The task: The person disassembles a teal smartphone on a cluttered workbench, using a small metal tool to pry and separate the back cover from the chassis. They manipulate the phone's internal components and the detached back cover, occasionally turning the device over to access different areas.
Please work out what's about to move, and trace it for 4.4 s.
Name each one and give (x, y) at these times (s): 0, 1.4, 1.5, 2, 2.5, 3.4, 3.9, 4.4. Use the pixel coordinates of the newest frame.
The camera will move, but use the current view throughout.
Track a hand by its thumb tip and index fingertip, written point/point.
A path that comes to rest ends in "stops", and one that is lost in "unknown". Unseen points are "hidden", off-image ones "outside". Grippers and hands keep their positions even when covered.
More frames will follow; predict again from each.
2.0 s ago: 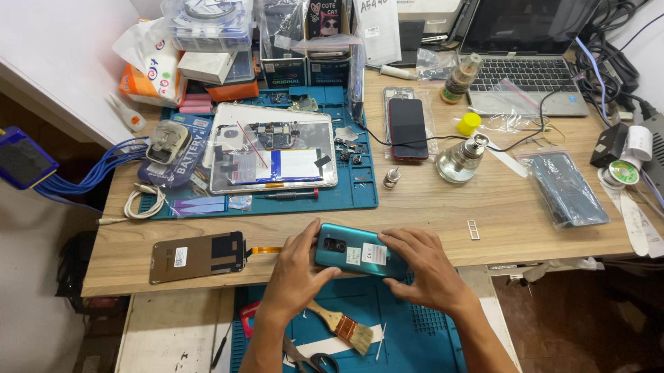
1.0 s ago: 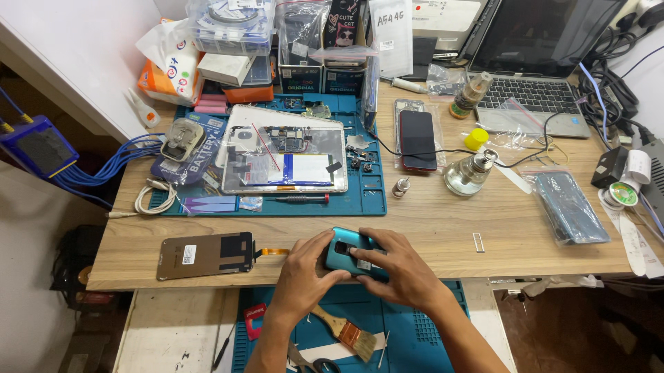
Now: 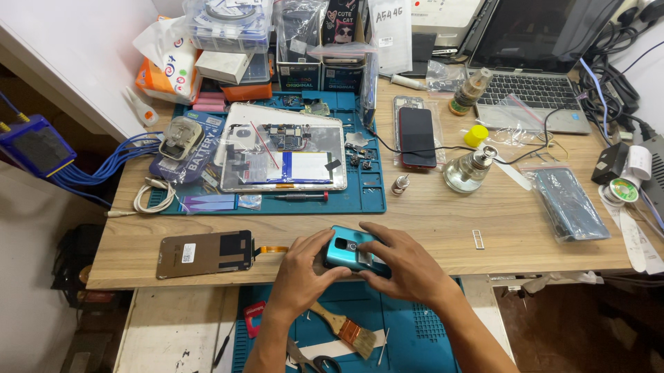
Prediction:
teal phone back cover: (367, 255) (371, 244) (370, 244) (369, 244) (373, 251) (385, 257) stops
dark phone chassis: hidden (366, 264) (366, 265) (366, 265) (360, 268) (340, 252) stops
right hand: (363, 276)/(360, 252) (369, 259)/(358, 229) (368, 259)/(359, 229) (369, 256)/(360, 232) (371, 272)/(359, 234) (377, 284)/(376, 237) (383, 283)/(378, 237) (383, 284)/(378, 237)

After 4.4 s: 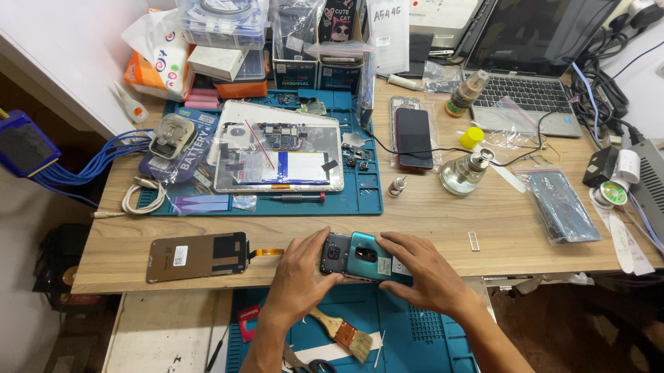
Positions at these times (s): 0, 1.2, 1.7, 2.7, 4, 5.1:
black precision screwdriver with red cap: (301, 197) (286, 200) (308, 186) (352, 230) (333, 226) (344, 225)
left hand: (340, 277)/(327, 228) (339, 276)/(325, 228) (338, 278)/(328, 235) (339, 277)/(333, 237) stops
right hand: (381, 287)/(377, 240) (305, 210)/(300, 206) (312, 191)/(303, 182) (357, 233)/(358, 231) (330, 231)/(338, 215) (336, 235)/(331, 205)

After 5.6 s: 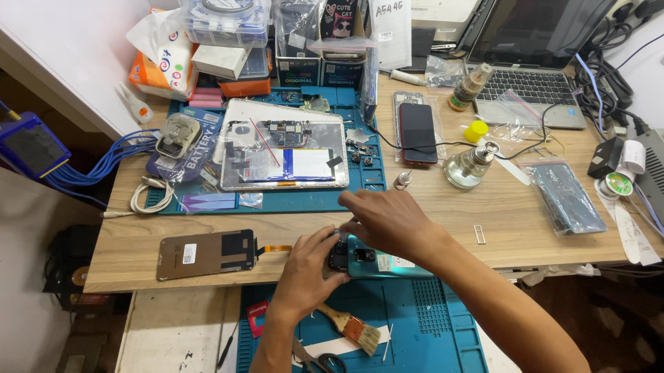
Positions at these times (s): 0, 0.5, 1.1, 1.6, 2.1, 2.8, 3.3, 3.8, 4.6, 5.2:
left hand: (347, 275)/(340, 231) (353, 283)/(326, 218) (321, 246)/(317, 219) (326, 247)/(326, 227) stops
right hand: (345, 228)/(348, 206) (351, 225)/(350, 210) (357, 228)/(350, 216) (355, 224)/(361, 221) (356, 224)/(361, 220) (356, 225)/(361, 221) (356, 224)/(361, 222) (353, 237)/(331, 213) (350, 225)/(348, 214) (356, 227)/(348, 216)

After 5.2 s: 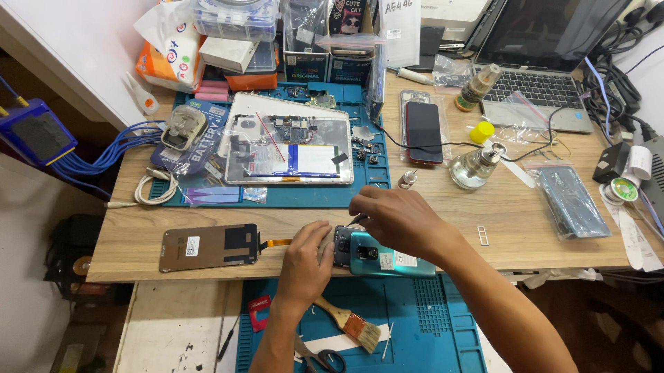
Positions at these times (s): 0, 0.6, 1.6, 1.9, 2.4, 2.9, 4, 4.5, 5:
black precision screwdriver with red cap: (358, 219) (353, 222) (339, 223) hidden hidden hidden hidden (344, 224) (374, 213)
right hand: (362, 224)/(354, 213) (356, 227)/(355, 226) (345, 222)/(344, 221) (348, 219)/(334, 212) (343, 223)/(337, 213) (343, 222)/(334, 209) (350, 229)/(329, 210) (352, 228)/(343, 219) (366, 214)/(370, 213)

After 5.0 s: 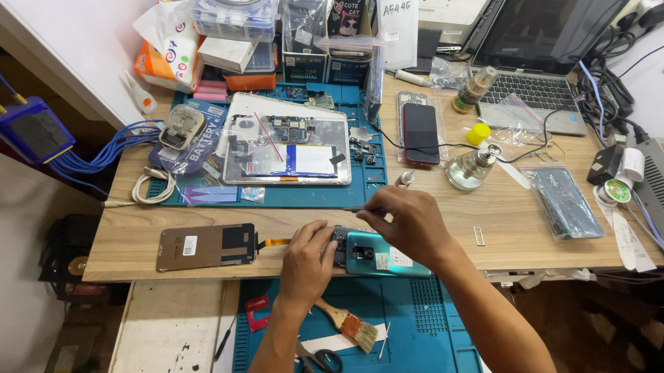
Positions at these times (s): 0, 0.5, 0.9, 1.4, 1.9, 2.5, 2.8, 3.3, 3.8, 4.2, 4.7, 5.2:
teal phone back cover: (388, 257) (388, 257) (388, 257) (388, 257) (388, 257) (388, 257) (388, 257) (388, 259) (389, 257) (390, 257) (394, 253) (398, 238)
dark phone chassis: (339, 248) (344, 247) (346, 246) (344, 247) (343, 248) (342, 245) (346, 244) (344, 246) (344, 246) (343, 248) (351, 254) (383, 254)
black precision screwdriver with red cap: (371, 211) (419, 302) (407, 338) (404, 341) (404, 345) (421, 332) (427, 329) hidden hidden hidden hidden hidden
left hand: (333, 241)/(333, 228) (338, 240)/(344, 222) (339, 238)/(349, 214) (336, 237)/(348, 201) (324, 236)/(354, 211) (329, 228)/(338, 211) (339, 238)/(342, 228) (340, 257)/(339, 226) (344, 267)/(338, 227) (347, 277)/(346, 214) (356, 276)/(344, 210) (364, 271)/(336, 214)
right hand: (363, 213)/(367, 212) (413, 306)/(406, 289) (402, 342)/(395, 322) (396, 344)/(389, 325) (395, 346)/(390, 328) (409, 333)/(406, 312) (418, 334)/(415, 322) (395, 297)/(397, 246) (400, 284)/(400, 240) (400, 284)/(399, 241) (405, 276)/(399, 238) (420, 249)/(406, 237)

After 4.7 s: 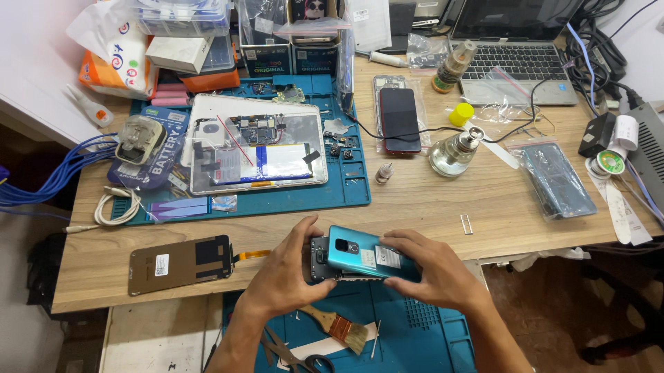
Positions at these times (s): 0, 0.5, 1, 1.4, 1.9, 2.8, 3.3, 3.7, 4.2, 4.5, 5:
teal phone back cover: (373, 256) (378, 241) (378, 240) (378, 241) (378, 241) (377, 244) (366, 244) stops
dark phone chassis: (328, 262) (361, 259) (361, 261) (361, 263) (360, 263) (354, 264) (341, 261) (340, 256) (341, 262) stops
left hand: (335, 284)/(317, 215) (342, 279)/(309, 220) (341, 283)/(309, 223) (341, 284)/(311, 225) (341, 285)/(311, 225) (341, 285)/(311, 228) (343, 288)/(312, 230) (347, 282)/(317, 236) (350, 279)/(335, 235) stops
right hand: (386, 281)/(378, 240) (398, 252)/(386, 238) (398, 253)/(386, 237) (398, 256)/(386, 235) (398, 256)/(386, 235) (392, 265)/(387, 239) (371, 278)/(386, 241) (354, 278)/(383, 244) (350, 278)/(382, 245) (353, 276)/(384, 244) (357, 276)/(383, 243)

